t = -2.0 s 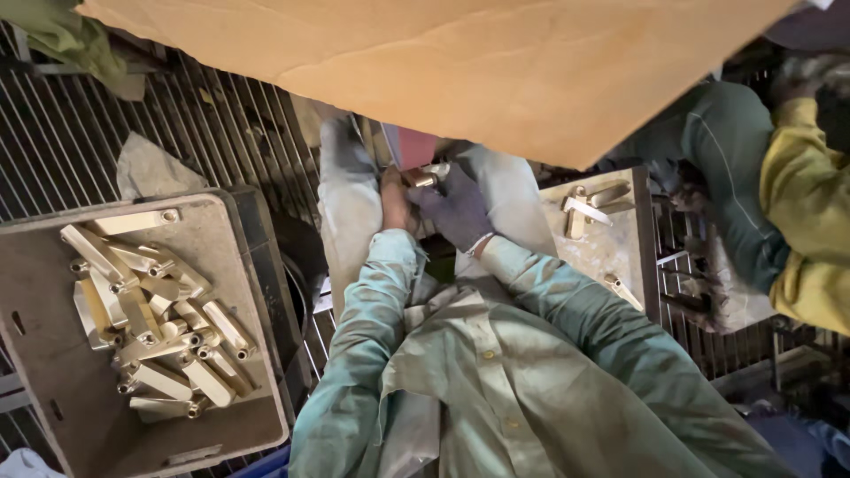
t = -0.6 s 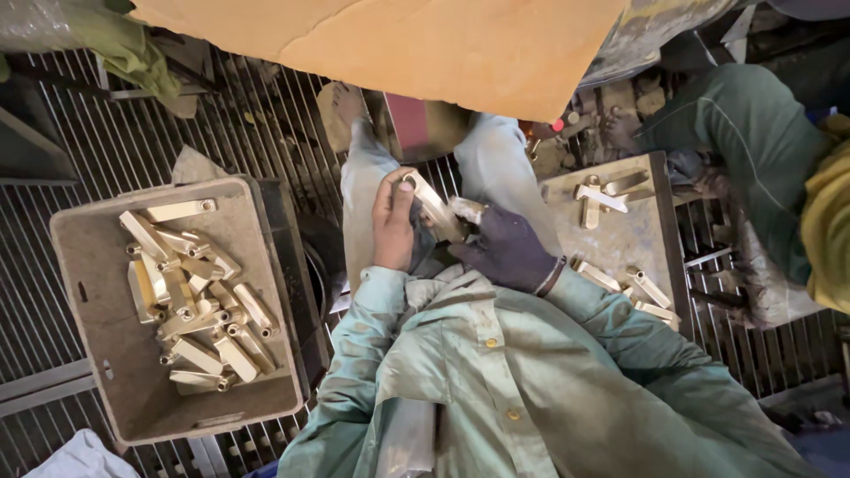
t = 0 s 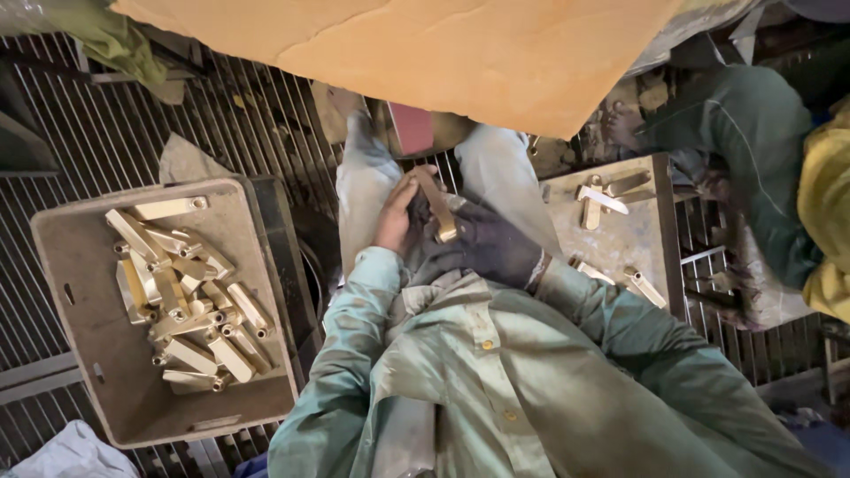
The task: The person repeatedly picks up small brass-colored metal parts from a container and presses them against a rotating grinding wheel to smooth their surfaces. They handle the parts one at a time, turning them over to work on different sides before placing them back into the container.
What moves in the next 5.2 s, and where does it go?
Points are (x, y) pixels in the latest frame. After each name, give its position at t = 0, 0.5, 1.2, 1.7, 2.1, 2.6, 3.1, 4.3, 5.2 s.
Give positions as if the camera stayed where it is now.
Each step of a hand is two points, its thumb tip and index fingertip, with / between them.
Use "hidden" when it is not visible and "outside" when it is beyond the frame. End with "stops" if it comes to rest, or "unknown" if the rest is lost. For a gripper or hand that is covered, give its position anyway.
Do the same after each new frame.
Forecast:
brass lever handle: (436, 203) (427, 183) (417, 160) (418, 157) (419, 155) (430, 172) (439, 240) (457, 246) (429, 213)
small dark pad: hidden hidden hidden hidden hidden hidden (414, 244) hidden (400, 207)
left hand: (413, 178)/(433, 167) (411, 168)/(422, 164) (404, 147)/(417, 143) (394, 141)/(410, 134) (398, 129)/(417, 124) (411, 144)/(430, 143) (396, 214)/(412, 193) (427, 228)/(440, 247) (416, 206)/(417, 187)
right hand: (463, 228)/(430, 217) (424, 224)/(415, 195) (430, 154)/(414, 151) (426, 141)/(412, 144) (428, 141)/(416, 142) (429, 212)/(423, 186) (454, 278)/(439, 259) (454, 265)/(442, 232) (438, 250)/(421, 222)

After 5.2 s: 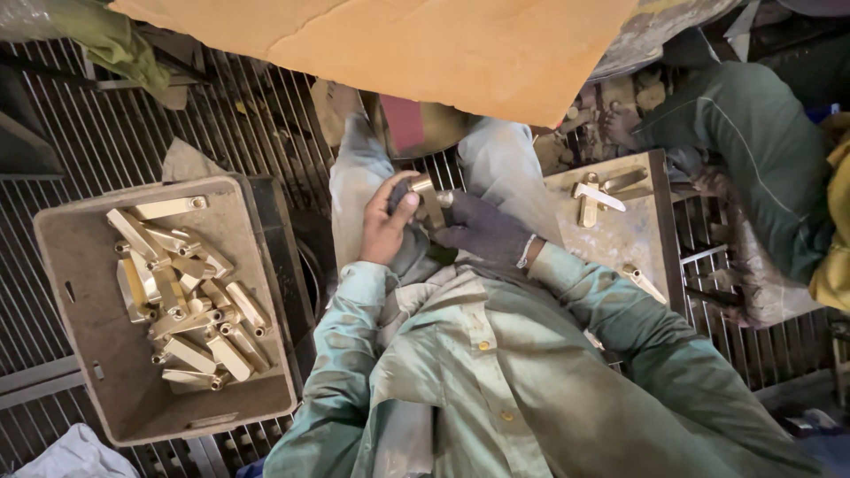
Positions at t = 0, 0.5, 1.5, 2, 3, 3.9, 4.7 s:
brass lever handle: (429, 202) (421, 190) (421, 174) (416, 179) (418, 172) (423, 204) (422, 199)
left hand: (416, 196)/(416, 178) (407, 182)/(412, 164) (403, 161)/(412, 166) (401, 157)/(406, 154) (402, 158)/(410, 160) (418, 206)/(410, 179) (423, 208)/(399, 178)
right hand: (439, 238)/(421, 211) (433, 227)/(422, 200) (424, 177)/(416, 182) (417, 185)/(415, 189) (418, 167)/(411, 174) (438, 242)/(427, 232) (431, 235)/(435, 207)

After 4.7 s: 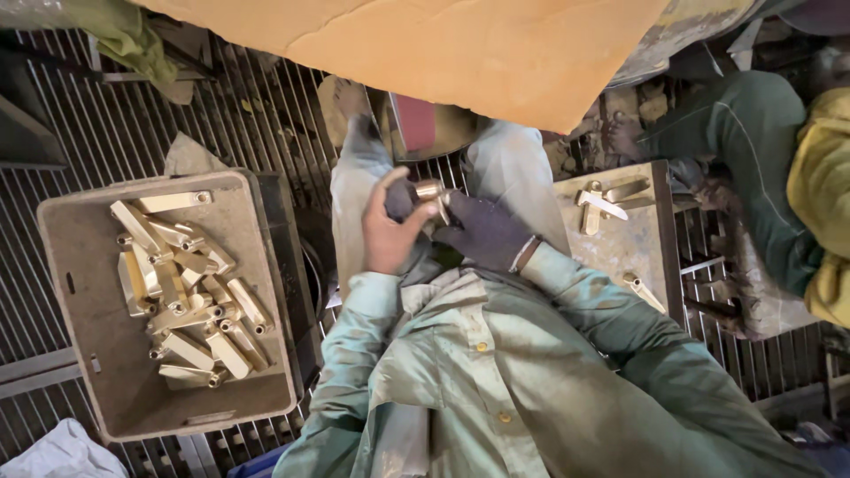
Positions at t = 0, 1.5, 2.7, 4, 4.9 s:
brass lever handle: (432, 199) (423, 179) (424, 186) (432, 208) (422, 181)
small dark pad: (398, 199) hidden (362, 197) (407, 212) (402, 184)
left hand: (432, 208)/(410, 178) (408, 165)/(416, 164) (371, 186)/(375, 176) (424, 218)/(415, 185) (416, 183)/(413, 162)
right hand: (439, 235)/(443, 207) (416, 166)/(416, 174) (430, 214)/(444, 197) (432, 243)/(419, 217) (421, 207)/(423, 197)

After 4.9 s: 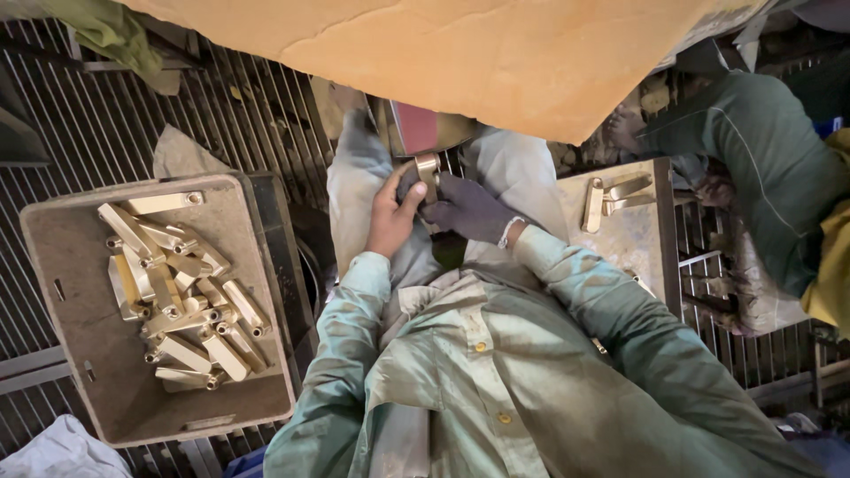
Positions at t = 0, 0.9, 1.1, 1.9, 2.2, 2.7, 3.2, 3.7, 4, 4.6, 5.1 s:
brass lever handle: (429, 183) (416, 174) (427, 180) (439, 201) (450, 202) (452, 182) (445, 165) (433, 154) (443, 163) (433, 155) (432, 154)
small dark pad: (408, 186) (405, 177) (405, 175) (389, 196) (403, 189) (426, 187) (426, 181) stops
left hand: (422, 185)/(419, 163) (402, 155)/(410, 151) (413, 171)/(417, 168) (398, 194)/(398, 177) (413, 189)/(418, 178) (418, 172)/(432, 165) (417, 161)/(427, 160) stops
right hand: (428, 211)/(430, 200) (415, 157)/(411, 160) (422, 195)/(423, 198) (450, 223)/(458, 204) (466, 220)/(464, 185) (462, 197)/(464, 163) (466, 175)/(467, 158) (445, 145)/(450, 144) (466, 171)/(464, 152) (443, 137)/(442, 123) (446, 119)/(447, 99)

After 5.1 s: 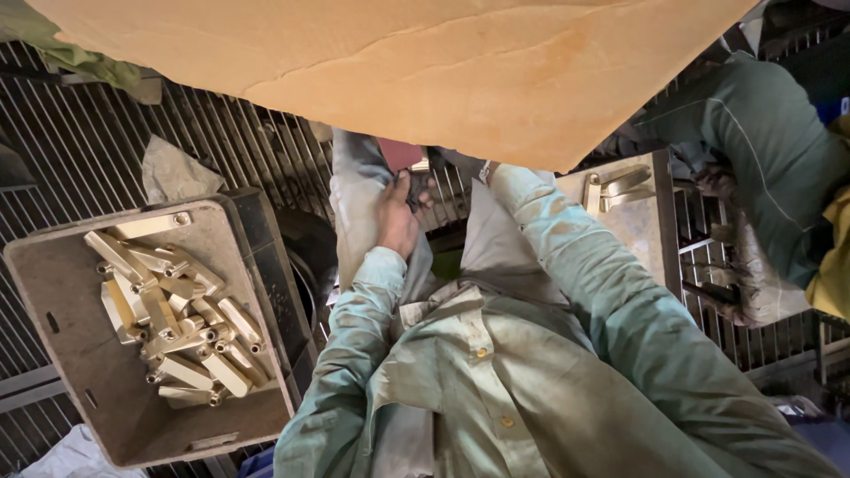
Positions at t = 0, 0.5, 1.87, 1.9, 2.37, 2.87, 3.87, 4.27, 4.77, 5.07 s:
brass lever handle: (421, 163) (421, 163) (477, 237) (477, 238) (477, 235) (567, 177) (613, 203) (626, 211) stops
brass lever handle: (178, 287) (178, 287) (178, 287) (178, 287) (178, 287) (178, 285) (178, 280) (185, 281) (209, 313) (377, 284)
small dark pad: (416, 189) (414, 186) (409, 242) (409, 242) (410, 240) (396, 236) (180, 292) (190, 308) (193, 348) (357, 293)
left hand: (403, 173)/(417, 171) (402, 174)/(417, 175) (409, 243)/(421, 216) (410, 243)/(422, 216) (421, 242)/(422, 215) (416, 240)/(404, 210) (201, 273)/(181, 284) (201, 290)/(185, 301) (224, 327)/(195, 324) (376, 289)/(360, 271)
right hand: (434, 126)/(434, 104) (433, 170)/(426, 161) (483, 263)/(471, 219) (484, 263)/(471, 219) (471, 260)/(472, 222) (572, 196)/(560, 190) (618, 172)/(608, 167) (535, 186)/(540, 168) (427, 263)/(414, 236) (392, 295)/(363, 253)

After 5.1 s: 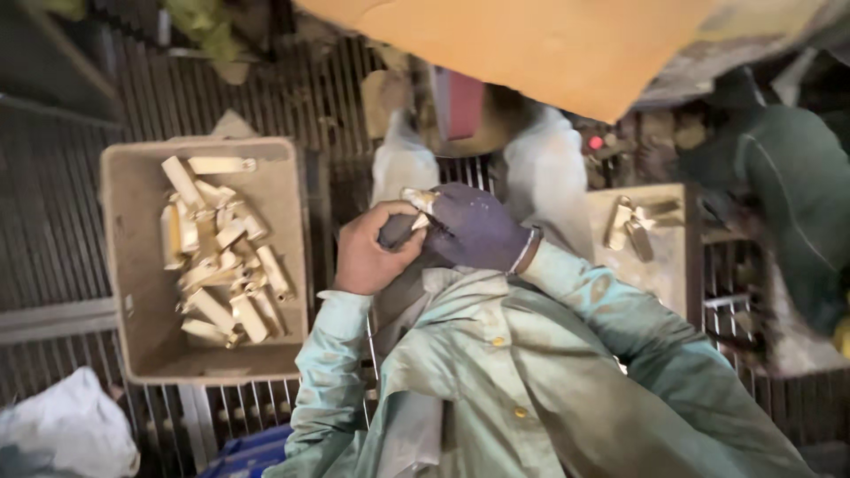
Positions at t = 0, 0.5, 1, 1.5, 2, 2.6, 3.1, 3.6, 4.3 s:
brass lever handle: (418, 220) (491, 180) (483, 190) (484, 187) (481, 165) (473, 150) (471, 142) (464, 137) (463, 138)
small dark pad: (397, 230) (447, 200) (441, 204) (447, 195) (454, 190) hidden hidden hidden hidden
left hand: (414, 230)/(404, 209) (456, 197)/(461, 178) (445, 176)/(459, 179) (448, 171)/(467, 168) (452, 165)/(466, 160) (447, 156)/(457, 157) (444, 154)/(454, 150) (442, 148)/(453, 145) (443, 145)/(454, 145)
right hand: (428, 238)/(412, 189) (523, 181)/(518, 162) (491, 242)/(495, 203) (479, 246)/(490, 210) (474, 201)/(493, 193) (469, 172)/(487, 168) (459, 161)/(481, 156) (454, 155)/(469, 157) (456, 156)/(468, 149)

